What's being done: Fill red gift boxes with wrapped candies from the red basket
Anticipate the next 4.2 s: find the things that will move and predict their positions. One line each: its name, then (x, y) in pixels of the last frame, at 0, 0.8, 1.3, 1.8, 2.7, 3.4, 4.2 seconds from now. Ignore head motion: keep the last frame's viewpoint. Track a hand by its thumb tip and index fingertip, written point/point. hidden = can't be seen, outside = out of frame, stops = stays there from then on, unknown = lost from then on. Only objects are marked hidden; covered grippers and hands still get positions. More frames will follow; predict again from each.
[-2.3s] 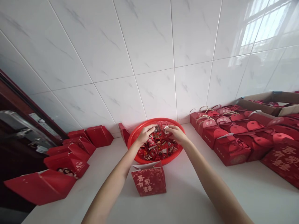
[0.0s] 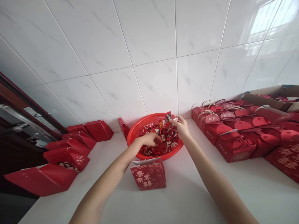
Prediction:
handful of red and white wrapped candies: (171, 118) (170, 118) (170, 118) (170, 119) (169, 119) (159, 132) (152, 140)
left hand: (154, 146)/(162, 145) (166, 132)/(164, 135) (157, 124)/(159, 125) unknown
right hand: (169, 119)/(173, 119) (168, 119)/(172, 119) (168, 119)/(172, 119) (167, 120)/(171, 119) (167, 120)/(171, 119) (161, 126)/(160, 128) (158, 133)/(156, 133)

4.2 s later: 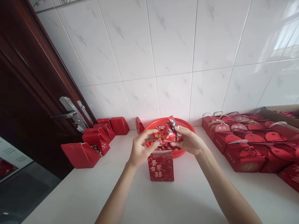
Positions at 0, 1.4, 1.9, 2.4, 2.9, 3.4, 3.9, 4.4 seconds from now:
handful of red and white wrapped candies: (168, 133) (170, 139) (166, 143) (166, 145) (166, 146) hidden hidden hidden
left hand: (159, 141)/(159, 132) (161, 154)/(162, 149) (159, 162)/(163, 149) (160, 163)/(162, 152) (159, 162)/(162, 150) (160, 162)/(163, 149) (160, 163)/(163, 150) (160, 156)/(163, 150)
right hand: (173, 127)/(171, 128) (169, 139)/(170, 140) (161, 145)/(162, 144) (163, 144)/(165, 147) (162, 142)/(161, 144) (159, 150)/(156, 150) (159, 156)/(162, 153) (165, 143)/(167, 142)

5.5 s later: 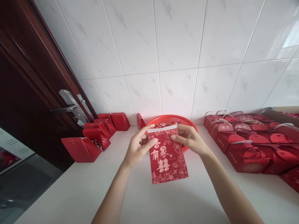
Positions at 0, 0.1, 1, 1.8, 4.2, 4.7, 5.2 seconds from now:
plain red gift box with oval window: (81, 150) (81, 150) (81, 150) (81, 150) (81, 150) (81, 150) (74, 158)
left hand: (157, 139)/(155, 126) (157, 139)/(155, 127) (157, 139)/(157, 132) (157, 137)/(158, 133) (170, 150)/(173, 150) (88, 134)/(71, 132) (60, 144)/(63, 147)

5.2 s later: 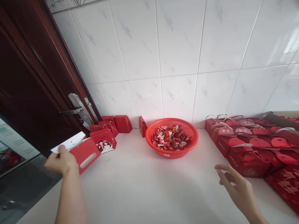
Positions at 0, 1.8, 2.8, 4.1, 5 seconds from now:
plain red gift box with oval window: (82, 156) (165, 167) stops
handful of yellow and red wrapped candies: hidden hidden (180, 130) (176, 123) (174, 128)
left hand: (69, 143)/(71, 146) (162, 153)/(167, 142) (165, 147)/(169, 138) (174, 123)/(172, 127) (173, 121)/(168, 127)
right hand: (218, 171)/(216, 170) (176, 146)/(173, 133) (183, 130)/(181, 128) (177, 126)/(181, 126) (176, 127)/(182, 130)

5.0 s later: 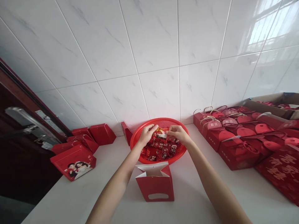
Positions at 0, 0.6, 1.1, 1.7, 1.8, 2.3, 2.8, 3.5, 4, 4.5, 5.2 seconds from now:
handful of yellow and red wrapped candies: (161, 133) (161, 131) (163, 128) (164, 130) (166, 132) (167, 131) (172, 126) stops
left hand: (159, 125)/(155, 132) (157, 124)/(153, 130) (157, 123)/(158, 129) (163, 134)/(161, 133) (164, 137)/(162, 135) (164, 135)/(161, 133) (166, 157)/(169, 147) (163, 132)/(162, 135) (161, 141)/(163, 133) (160, 134)/(160, 129) (152, 136)/(156, 134)
right hand: (163, 132)/(171, 133) (162, 137)/(166, 140) (165, 130)/(167, 135) (163, 133)/(163, 134) (163, 136)/(163, 135) (164, 137)/(164, 136) (168, 127)/(170, 126) (168, 127)/(169, 127) stops

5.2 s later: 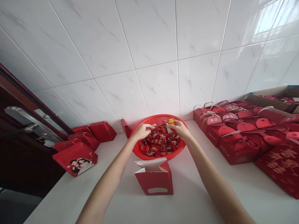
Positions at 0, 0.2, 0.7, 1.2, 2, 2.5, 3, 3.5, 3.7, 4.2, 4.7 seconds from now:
left hand: (151, 133)/(155, 130) (143, 144)/(147, 140) (154, 138)/(155, 135) (148, 144)/(152, 141) (159, 130)/(161, 126) (153, 139)/(158, 136) (148, 146)/(153, 131) (147, 142)/(152, 137) (147, 142)/(150, 139) (153, 130)/(150, 134) (161, 124)/(156, 128)

